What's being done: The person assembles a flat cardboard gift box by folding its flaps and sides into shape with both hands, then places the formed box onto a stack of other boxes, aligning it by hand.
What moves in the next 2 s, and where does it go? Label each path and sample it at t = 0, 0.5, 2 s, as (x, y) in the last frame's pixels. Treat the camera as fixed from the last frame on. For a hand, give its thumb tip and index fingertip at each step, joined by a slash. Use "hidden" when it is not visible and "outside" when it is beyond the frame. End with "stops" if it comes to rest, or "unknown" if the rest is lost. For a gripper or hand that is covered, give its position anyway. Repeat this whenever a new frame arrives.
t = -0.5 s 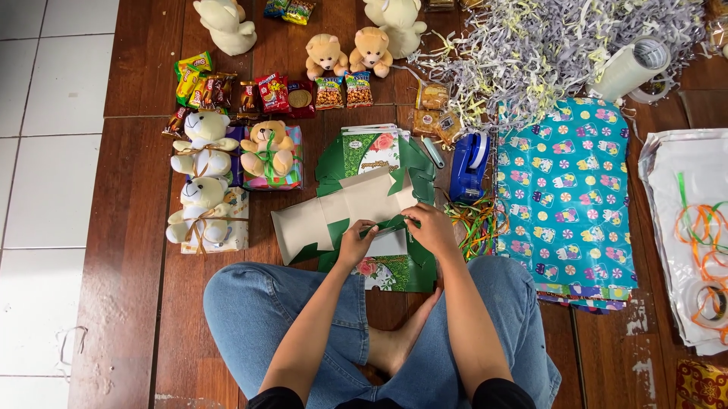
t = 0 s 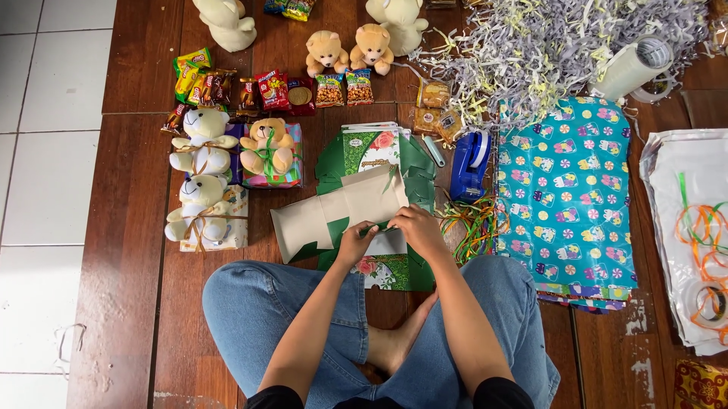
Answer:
green and white foldable cardboard gift box: (346, 210) (351, 209) (386, 179)
left hand: (375, 228)/(379, 229) (378, 229)/(374, 217) (376, 227)/(370, 213)
right hand: (397, 223)/(394, 227) (405, 218)/(397, 225) (383, 234)/(380, 230)

